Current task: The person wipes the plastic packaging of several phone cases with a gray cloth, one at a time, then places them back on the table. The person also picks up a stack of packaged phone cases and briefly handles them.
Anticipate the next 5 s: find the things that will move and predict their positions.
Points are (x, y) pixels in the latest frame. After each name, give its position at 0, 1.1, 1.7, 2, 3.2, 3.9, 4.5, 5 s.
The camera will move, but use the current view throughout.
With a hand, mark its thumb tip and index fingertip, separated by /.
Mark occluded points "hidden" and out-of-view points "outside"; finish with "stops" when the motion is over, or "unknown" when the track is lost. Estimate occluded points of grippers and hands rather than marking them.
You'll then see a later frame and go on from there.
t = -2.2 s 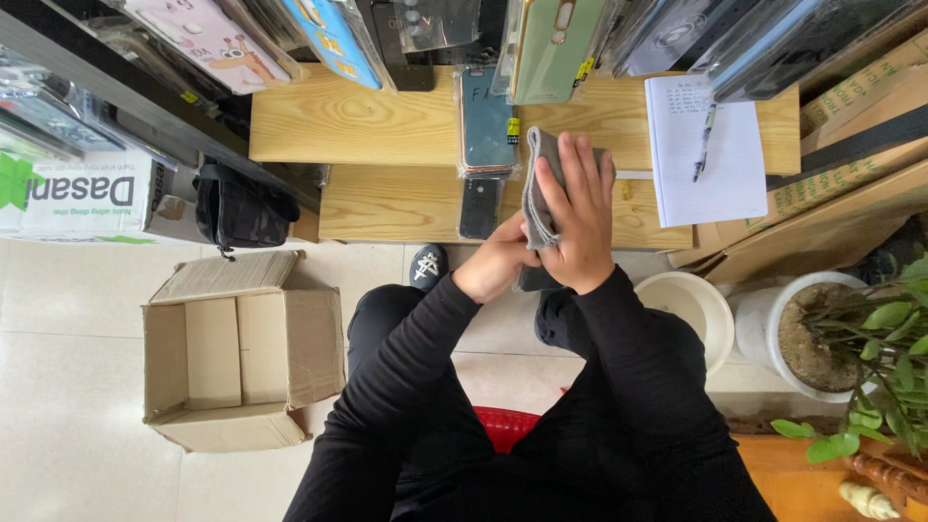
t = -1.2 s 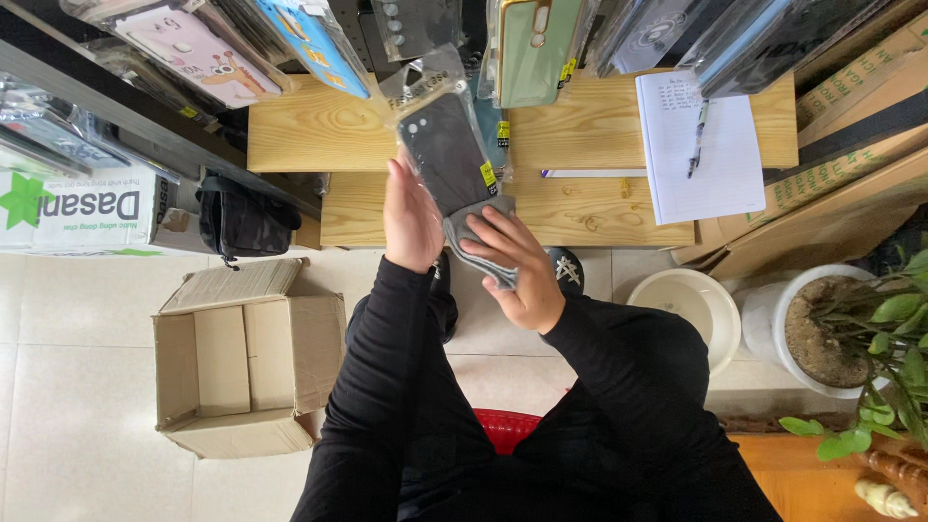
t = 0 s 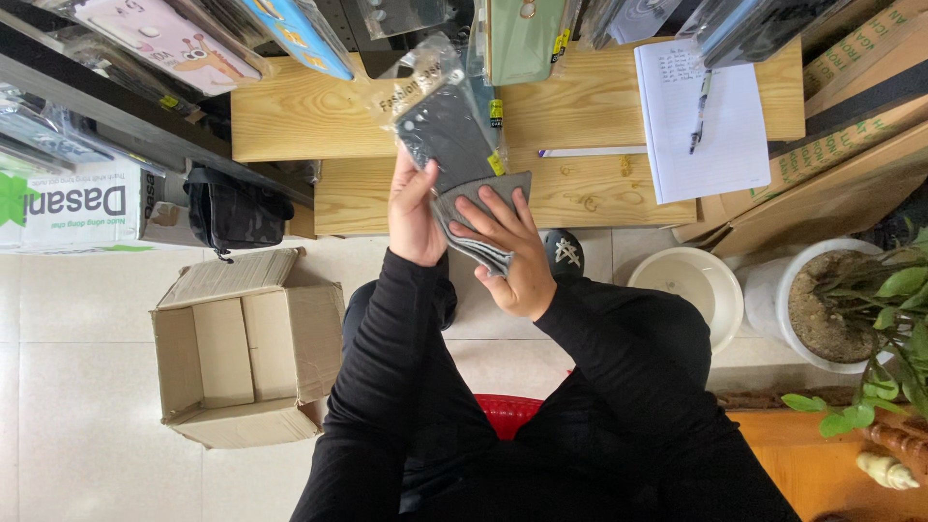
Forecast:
gray cloth: (483, 218) (556, 202) (549, 205) (494, 233) (518, 214) (575, 181) (537, 200) (587, 185)
black phone case in clear Fashion Case bag: (448, 138) (470, 175) (461, 178) (402, 156) (453, 150) (503, 182) (492, 172) (526, 196)
left hand: (433, 169)/(422, 131) (517, 199)/(504, 182) (510, 198)/(499, 186) (450, 173)/(435, 163) (463, 185)/(453, 147) (500, 216)/(501, 179) (497, 212)/(492, 161) (525, 229)/(522, 171)
right hand: (477, 278)/(449, 231) (568, 211)/(571, 174) (557, 217)/(551, 172) (521, 226)/(527, 233) (525, 241)/(510, 193) (605, 183)/(586, 161) (541, 223)/(534, 174) (603, 177)/(592, 155)

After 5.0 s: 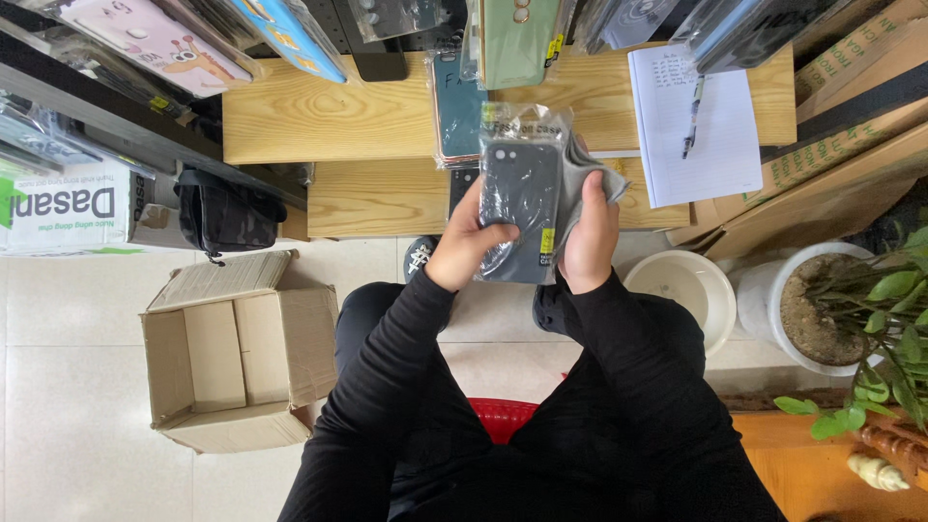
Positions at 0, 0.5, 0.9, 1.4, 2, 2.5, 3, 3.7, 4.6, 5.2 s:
gray cloth: (580, 188) (489, 230) (539, 181) (587, 186) (514, 234) (593, 175) (471, 270) (585, 188) (486, 252) (578, 185)
black phone case in clear Fashion Case bag: (519, 200) (487, 164) (516, 246) (513, 192) (517, 161) (548, 225) (439, 155) (530, 207) (455, 158) (544, 232)
left hand: (518, 232)/(514, 175) (442, 175)/(485, 165) (513, 213)/(540, 191) (505, 210)/(519, 158) (500, 211)/(525, 186) (552, 245)/(542, 185) (429, 165)/(414, 131) (528, 211)/(513, 164) (453, 172)/(429, 137) (538, 224)/(538, 187)
right hand: (596, 181)/(584, 159) (451, 287)/(443, 232) (515, 223)/(524, 164) (621, 198)/(606, 151) (517, 259)/(503, 192) (625, 163)/(610, 139) (480, 299)/(457, 246) (624, 178)/(584, 143) (508, 288)/(468, 236) (606, 204)/(571, 151)

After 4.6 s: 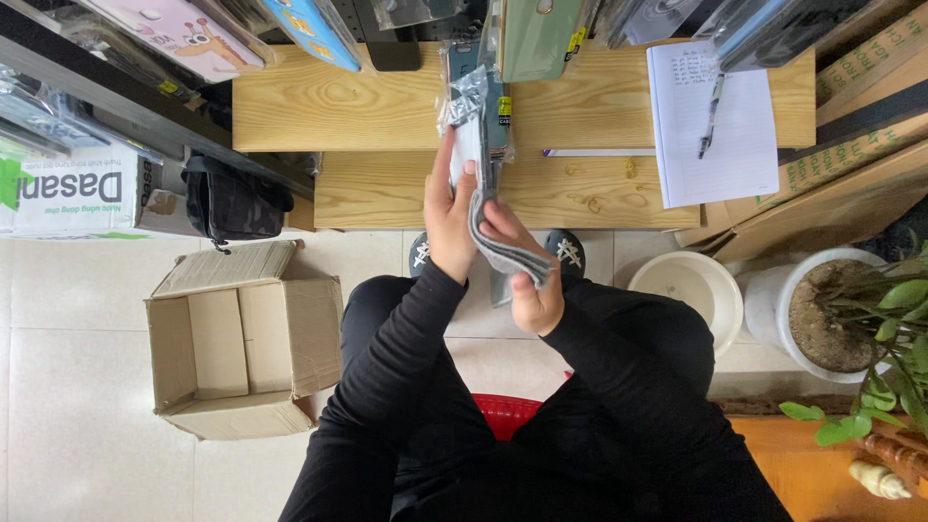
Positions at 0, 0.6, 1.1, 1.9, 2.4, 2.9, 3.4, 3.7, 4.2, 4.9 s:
gray cloth: (502, 249) (597, 183) (482, 264) (568, 186) (594, 185) (539, 196) (537, 204) (568, 204) (540, 195) (532, 212)
black phone case in clear Fashion Case bag: (471, 152) (560, 230) (476, 170) (538, 254) (521, 220) (515, 249) (516, 258) (513, 237) (514, 252) (518, 274)
left hand: (469, 166)/(445, 130) (554, 222)/(555, 184) (441, 176)/(502, 182) (538, 234)/(560, 194) (534, 225)/(538, 177) (527, 226)/(538, 215) (529, 237)/(543, 228) (522, 233)/(529, 196) (520, 230)/(532, 175) (538, 251)/(549, 206)
right hand: (524, 287)/(483, 232) (626, 204)/(591, 149) (484, 337)/(447, 268) (568, 236)/(562, 160) (638, 169)/(622, 162) (542, 244)/(514, 195) (538, 257)/(505, 217) (584, 226)/(543, 198) (552, 262)/(517, 189) (528, 264)/(495, 226)

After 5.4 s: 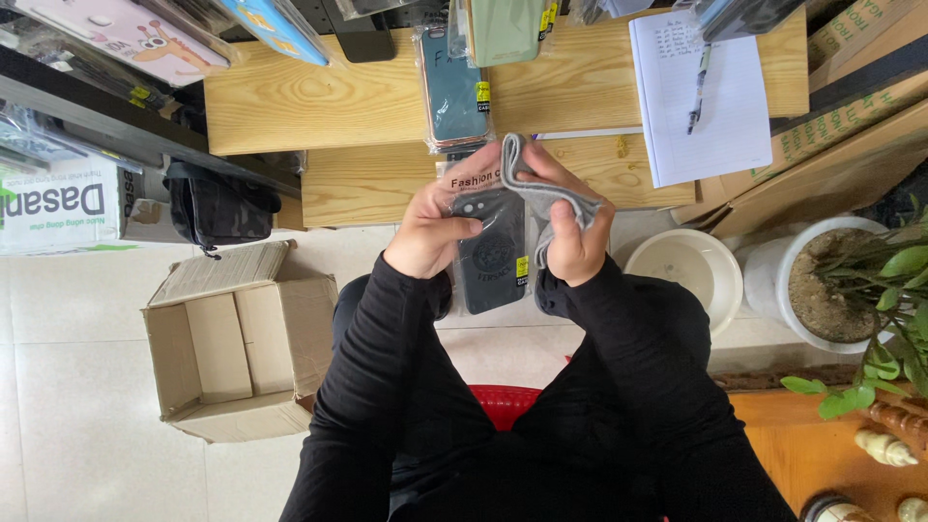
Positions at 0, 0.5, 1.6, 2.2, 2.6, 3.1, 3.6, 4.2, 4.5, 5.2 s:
gray cloth: (542, 197) (501, 195) (514, 194) (533, 174) (573, 173) (512, 191) (507, 198) (550, 198) (577, 176) (503, 200)
black phone case in clear Fashion Case bag: (490, 242) (495, 260) (501, 258) (509, 252) (504, 238) (494, 265) (494, 276) (479, 244) (482, 221) (493, 272)
left hand: (490, 235)/(492, 154) (511, 224)/(521, 165) (511, 234)/(514, 180) (517, 256)/(522, 172) (504, 243)/(503, 146) (500, 242)/(506, 174) (510, 254)/(522, 203) (479, 239)/(475, 138) (490, 219)/(481, 143) (511, 236)/(528, 209)
right hand: (559, 205)/(529, 167) (500, 254)/(476, 185) (519, 260)/(492, 197) (532, 195)/(524, 146) (605, 171)/(600, 158) (512, 232)/(486, 196) (502, 250)/(474, 215) (562, 202)/(529, 176) (593, 184)/(567, 142) (503, 263)/(469, 220)

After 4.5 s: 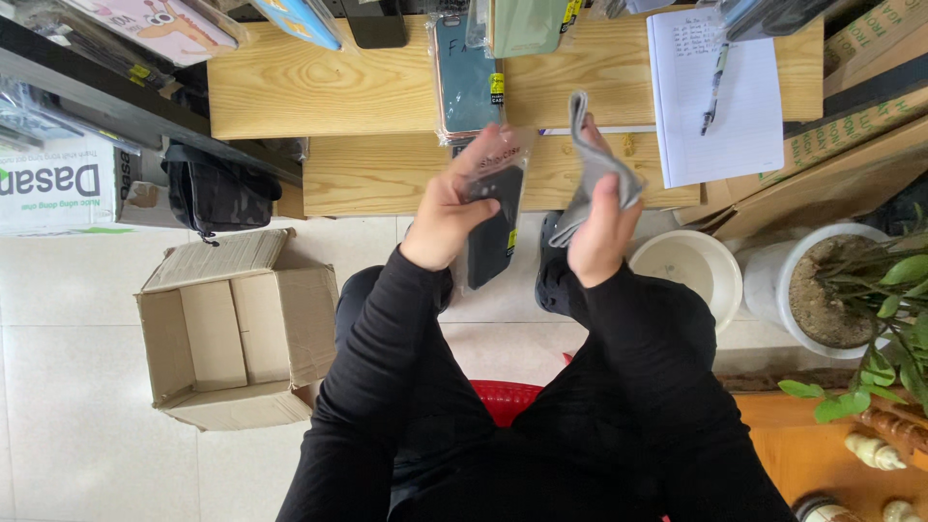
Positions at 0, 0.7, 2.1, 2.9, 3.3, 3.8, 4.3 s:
gray cloth: (594, 171) (519, 194) (553, 171) (525, 190) (518, 214) (550, 189) (569, 181)
black phone case in clear Fashion Case bag: (493, 215) (505, 268) (518, 243) (503, 275) (489, 289) (496, 249) (493, 241)
left hand: (501, 212)/(496, 134) (524, 231)/(543, 204) (525, 246)/(534, 156) (518, 255)/(536, 222) (510, 250)/(520, 208) (491, 247)/(508, 155) (489, 242)/(508, 150)
right hand: (612, 180)/(585, 136) (518, 260)/(483, 214) (541, 188)/(550, 136) (509, 250)/(483, 207) (490, 270)/(463, 227) (566, 225)/(528, 187) (602, 196)/(603, 174)

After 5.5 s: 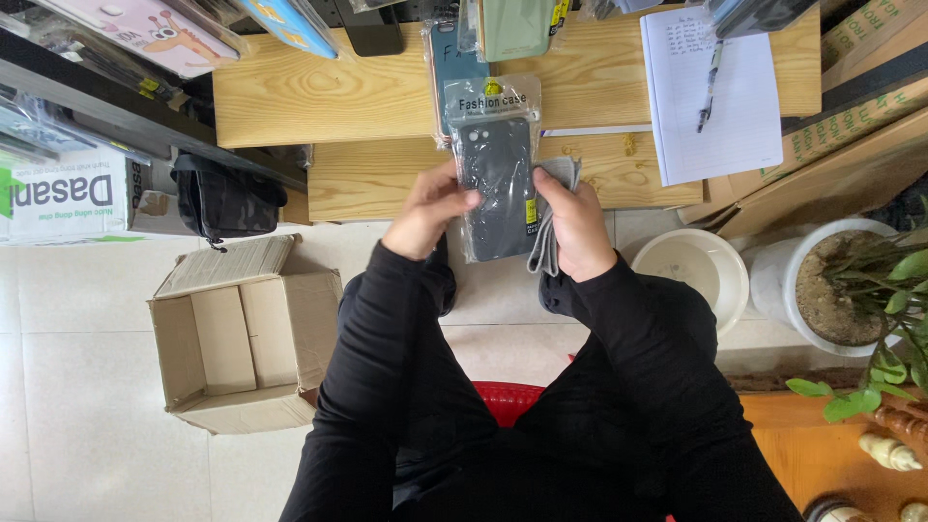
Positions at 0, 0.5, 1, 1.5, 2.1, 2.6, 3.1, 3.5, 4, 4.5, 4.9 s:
gray cloth: (552, 210) (546, 155) (517, 181) (484, 207) (550, 195) (539, 180) (566, 178) (520, 214) (526, 211) (507, 227) (526, 163)
black phone case in clear Fashion Case bag: (496, 177) (509, 200) (516, 185) (451, 132) (441, 133) (475, 148) (471, 138) (448, 144) (445, 154) (426, 133) (518, 252)
left hand: (486, 202)/(497, 164) (505, 185)/(522, 156) (476, 205)/(513, 178) (426, 161)/(437, 130) (408, 146)/(410, 114) (451, 163)/(458, 136) (491, 178)/(472, 139) (492, 169)/(479, 150) (486, 182)/(477, 169) (461, 158)/(444, 130) (533, 221)/(553, 198)
right hand: (528, 177)/(522, 175) (533, 229)/(520, 148) (485, 241)/(472, 183) (469, 270)/(444, 236) (584, 173)/(570, 164) (547, 184)/(530, 151) (605, 154)/(569, 133) (541, 197)/(540, 170) (536, 203)/(536, 169) (531, 183)/(518, 197) (510, 249)/(487, 164)

